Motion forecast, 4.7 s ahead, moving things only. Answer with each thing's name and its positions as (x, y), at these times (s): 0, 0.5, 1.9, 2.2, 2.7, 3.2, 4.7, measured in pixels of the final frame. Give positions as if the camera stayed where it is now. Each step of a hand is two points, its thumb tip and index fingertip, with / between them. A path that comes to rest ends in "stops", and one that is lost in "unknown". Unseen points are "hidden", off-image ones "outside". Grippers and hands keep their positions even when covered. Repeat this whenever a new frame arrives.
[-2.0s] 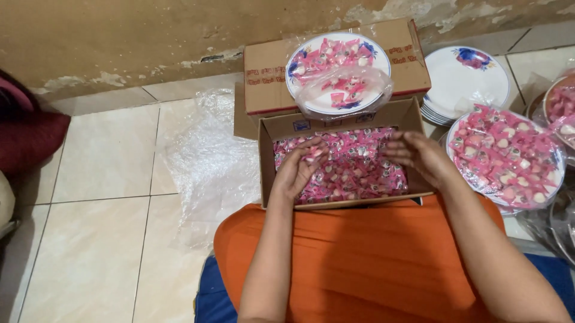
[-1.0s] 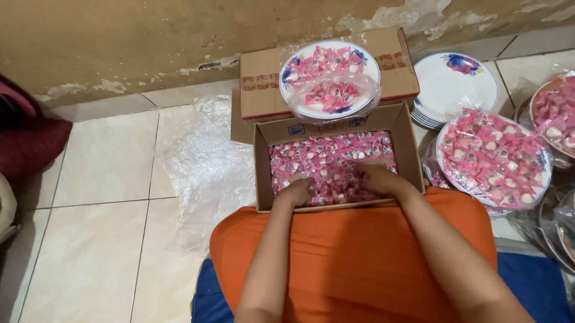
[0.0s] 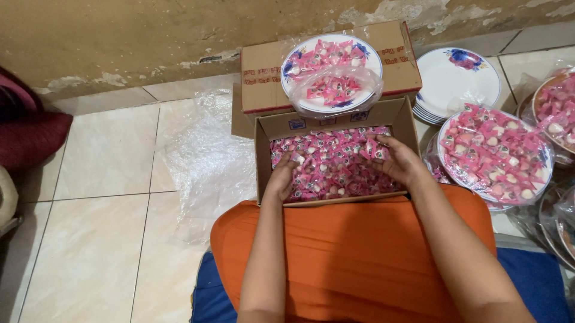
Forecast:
handful of pink wrapped candies: (297, 161) (294, 163) (319, 88) hidden hidden hidden hidden
handful of pink wrapped candies: hidden hidden hidden hidden hidden (368, 157) (373, 146)
left hand: (296, 166)/(298, 154) (285, 150)/(295, 150) (312, 60)/(316, 66) (300, 134)/(300, 136) (311, 189)/(315, 180) (293, 164)/(293, 152) (287, 158)/(287, 152)
right hand: (380, 137)/(371, 135) (386, 156)/(369, 132) (374, 154)/(371, 145) (363, 171)/(364, 155) (359, 184)/(351, 171) (367, 156)/(361, 137) (373, 150)/(368, 141)

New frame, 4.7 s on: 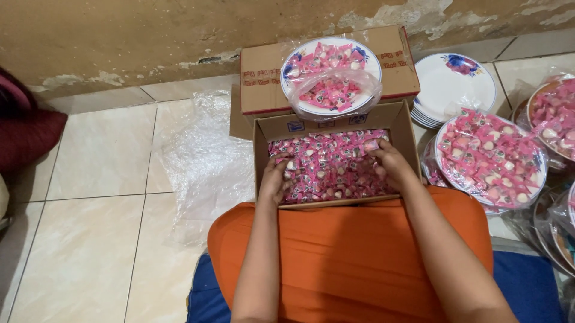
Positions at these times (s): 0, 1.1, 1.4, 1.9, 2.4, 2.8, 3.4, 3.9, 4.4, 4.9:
handful of pink wrapped candies: (288, 169) (341, 91) hidden hidden hidden hidden hidden hidden hidden hidden
handful of pink wrapped candies: hidden hidden hidden hidden (368, 156) (367, 152) (369, 156) (383, 119) hidden hidden
handful of pink wrapped candies: hidden hidden hidden hidden hidden (307, 173) (300, 165) (301, 164) (299, 165) (341, 84)
left hand: (287, 160)/(287, 154) (349, 102)/(349, 70) (333, 138)/(327, 138) (316, 195)/(314, 190) (317, 199)/(311, 188) (309, 179)/(311, 171) (293, 150)/(303, 155) (302, 167)/(300, 154) (299, 161)/(297, 151) (344, 95)/(347, 83)
right hand: (372, 153)/(368, 144) (396, 146)/(391, 140) (371, 164)/(368, 152) (356, 180)/(348, 171) (370, 144)/(366, 141) (375, 138)/(369, 141) (376, 140)/(365, 146) (382, 127)/(380, 118) (337, 99)/(331, 81) (377, 155)/(370, 147)

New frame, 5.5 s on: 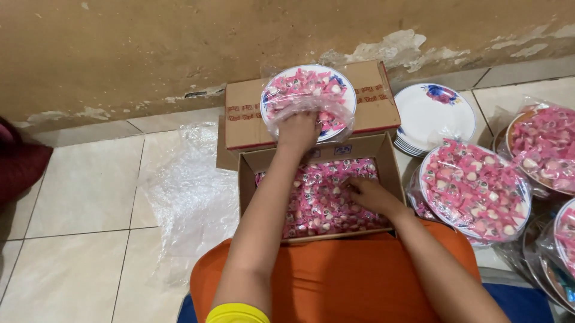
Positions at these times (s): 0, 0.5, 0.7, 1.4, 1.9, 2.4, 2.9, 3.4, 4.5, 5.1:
handful of pink wrapped candies: hidden hidden hidden hidden (350, 195) (354, 202) (350, 191) (360, 184) hidden hidden
handful of pink wrapped candies: hidden hidden hidden hidden (280, 207) (280, 204) (277, 199) (274, 200) (269, 193) (298, 125)
left hand: (321, 124)/(314, 116) (306, 184)/(307, 177) (289, 185)/(272, 172) (285, 211)/(288, 198) (280, 196)/(270, 196) (279, 190)/(277, 185) (270, 193)/(272, 188) (266, 193)/(274, 188) (263, 188)/(264, 174) (307, 137)/(307, 124)
right hand: (350, 197)/(343, 189) (351, 184)/(352, 167) (338, 181)/(342, 162) (347, 202)/(338, 192) (351, 186)/(348, 188) (356, 183)/(349, 181) (356, 187)/(349, 177) (355, 182)/(354, 176) (315, 160)/(309, 147) (357, 191)/(351, 185)

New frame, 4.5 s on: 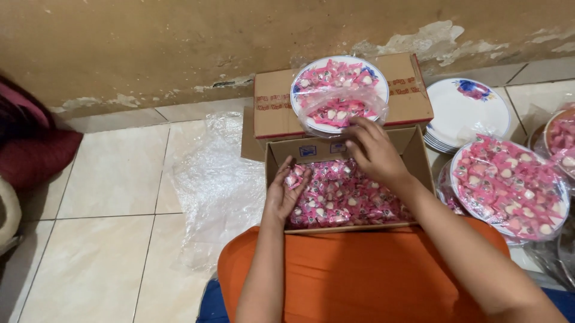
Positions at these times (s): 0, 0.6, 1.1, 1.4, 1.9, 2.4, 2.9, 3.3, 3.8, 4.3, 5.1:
handful of pink wrapped candies: (295, 177) (331, 108) hidden hidden hidden hidden hidden hidden hidden hidden hidden
handful of pink wrapped candies: hidden hidden hidden hidden (304, 188) (303, 185) (298, 180) (298, 178) (299, 179) (298, 180) (336, 97)
handful of pink wrapped candies: hidden hidden hidden hidden hidden hidden (392, 172) (396, 166) (340, 113) hidden hidden
left hand: (289, 172)/(290, 158) (340, 121)/(340, 108) (324, 215)/(318, 200) (317, 187)/(316, 176) (307, 178)/(306, 173) (302, 179)/(303, 167) (292, 170)/(291, 171) (289, 169)/(289, 171) (290, 170)/(291, 170) (290, 171)/(292, 169) (345, 117)/(350, 98)
right hand: (348, 145)/(343, 131) (387, 180)/(380, 174) (360, 212)/(351, 198) (373, 192)/(365, 179) (376, 180)/(373, 178) (372, 202)/(376, 197) (394, 172)/(386, 161) (413, 145)/(392, 147) (341, 122)/(334, 114) (333, 110)/(334, 101) (384, 172)/(380, 168)

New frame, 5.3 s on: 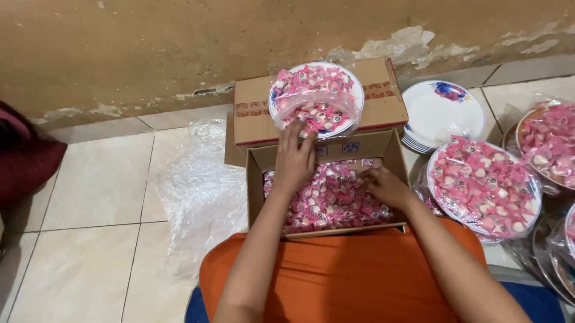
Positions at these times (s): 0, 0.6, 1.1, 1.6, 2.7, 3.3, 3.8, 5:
handful of pink wrapped candies: hidden hidden (367, 183) (374, 182) (347, 146) hidden hidden hidden
handful of pink wrapped candies: hidden hidden (292, 193) (291, 197) (281, 191) (281, 188) (285, 160) hidden
left hand: (314, 145)/(316, 132) (311, 222)/(310, 209) (295, 193)/(297, 184) (289, 195)/(293, 179) (276, 186)/(278, 176) (274, 186)/(276, 175) (287, 171)/(282, 146) (311, 225)/(311, 210)
right hand: (363, 187)/(360, 179) (346, 215)/(339, 204) (363, 180)/(351, 167) (376, 171)/(365, 170) (343, 140)/(337, 133) (304, 120)/(302, 112) (385, 167)/(377, 161) (344, 214)/(332, 204)

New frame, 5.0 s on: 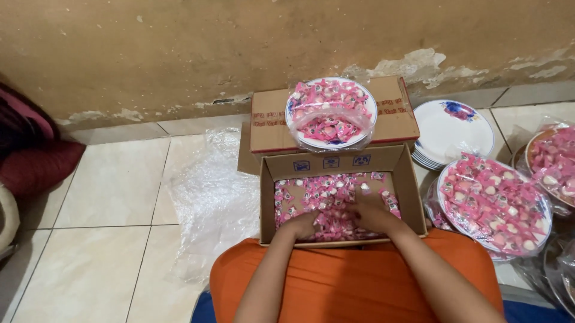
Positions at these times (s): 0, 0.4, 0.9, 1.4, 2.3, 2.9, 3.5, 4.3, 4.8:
handful of pink wrapped candies: hidden (361, 203) (365, 193) (363, 193) (363, 188) (333, 124) hidden hidden hidden
handful of pink wrapped candies: hidden hidden (294, 200) (297, 199) (296, 197) (290, 197) (295, 195) (336, 123) hidden
left hand: (321, 230)/(321, 215) (303, 211)/(301, 198) (303, 206)/(308, 195) (291, 192)/(292, 192) (291, 193)/(294, 186) (289, 189)/(291, 184) (290, 188)/(292, 183) (354, 137)/(355, 121) (329, 230)/(325, 207)
right hand: (354, 219)/(343, 210) (364, 202)/(358, 181) (373, 184)/(364, 175) (373, 181)/(360, 174) (367, 198)/(362, 171) (323, 141)/(327, 128) (335, 138)/(334, 126) (384, 170)/(381, 170) (352, 225)/(343, 201)

